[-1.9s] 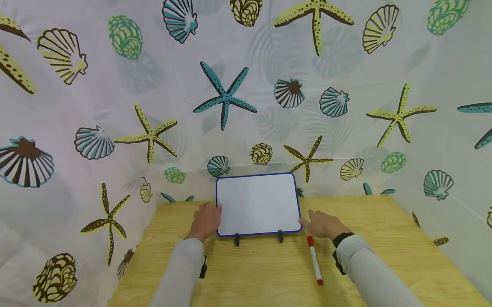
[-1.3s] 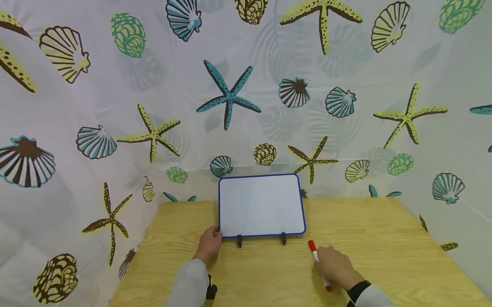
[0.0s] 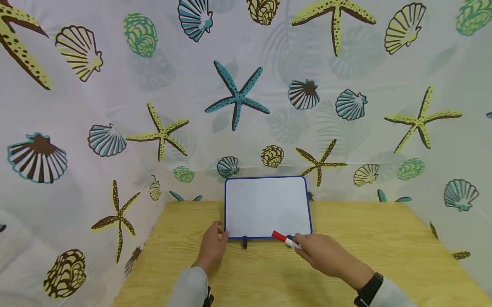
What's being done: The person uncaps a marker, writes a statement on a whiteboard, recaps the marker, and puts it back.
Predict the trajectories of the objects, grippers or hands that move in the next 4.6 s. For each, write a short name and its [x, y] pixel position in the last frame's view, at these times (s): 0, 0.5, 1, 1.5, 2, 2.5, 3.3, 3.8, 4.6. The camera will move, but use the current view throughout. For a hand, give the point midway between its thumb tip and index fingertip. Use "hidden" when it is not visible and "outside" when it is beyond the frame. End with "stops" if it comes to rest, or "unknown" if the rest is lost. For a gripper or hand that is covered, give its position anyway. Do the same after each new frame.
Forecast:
white marker with red end: [293, 245] [286, 257] [284, 267] [283, 275] [281, 278] [317, 274] [298, 274] stops
red marker cap: [279, 236] [270, 249] [267, 260] [265, 269] [262, 272] [197, 258] [201, 253] [191, 259] [189, 260]
left hand: [229, 223] [264, 244] [271, 256] [270, 266] [266, 269] [211, 251] [209, 248] [200, 256] [198, 257]
right hand: [294, 246] [287, 258] [285, 268] [287, 278] [286, 282] [322, 281] [302, 280] stops

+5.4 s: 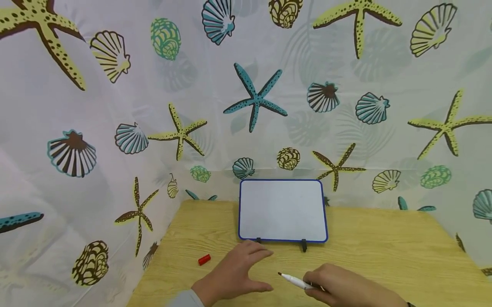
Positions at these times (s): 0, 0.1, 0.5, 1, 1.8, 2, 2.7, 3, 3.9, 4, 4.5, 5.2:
white marker with red end: [301, 284] [298, 284] [295, 289] [295, 292] [287, 254] [295, 255] [318, 278] [316, 280] [317, 280] [318, 280] [315, 272] [315, 252]
left hand: [273, 264] [282, 271] [292, 284] [290, 286] [274, 258] [280, 259] [296, 276] [295, 279] [293, 279] [293, 279] [287, 261] [240, 208]
right hand: [305, 288] [303, 289] [301, 291] [299, 293] [313, 248] [306, 258] [289, 271] [289, 274] [290, 270] [290, 270] [291, 262] [293, 245]

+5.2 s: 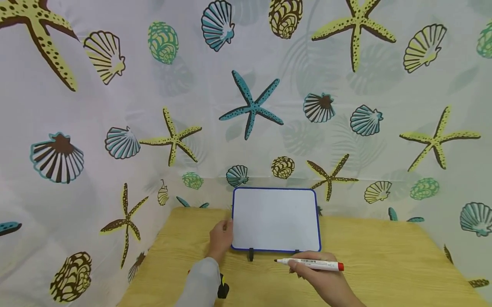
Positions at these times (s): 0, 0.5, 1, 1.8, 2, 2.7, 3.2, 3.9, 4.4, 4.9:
white marker with red end: [311, 263] [307, 256] [292, 231] [255, 202] [255, 203] [260, 202] [259, 204] [258, 204] stops
right hand: [288, 256] [286, 248] [273, 226] [247, 200] [246, 200] [249, 198] [249, 200] [247, 201] stops

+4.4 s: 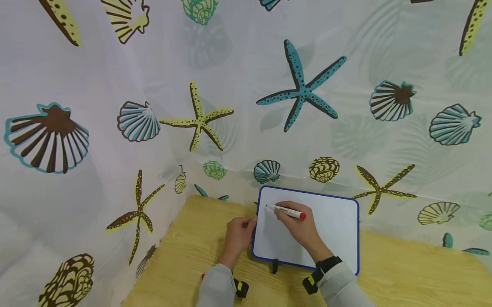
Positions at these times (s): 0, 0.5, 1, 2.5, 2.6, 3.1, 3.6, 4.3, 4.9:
white marker with red end: [287, 211] [285, 210] [284, 209] [281, 214] [280, 216] [279, 218] [282, 215] [286, 215] [288, 213]
right hand: [275, 206] [274, 205] [273, 204] [270, 209] [269, 211] [269, 214] [271, 209] [275, 209] [278, 210]

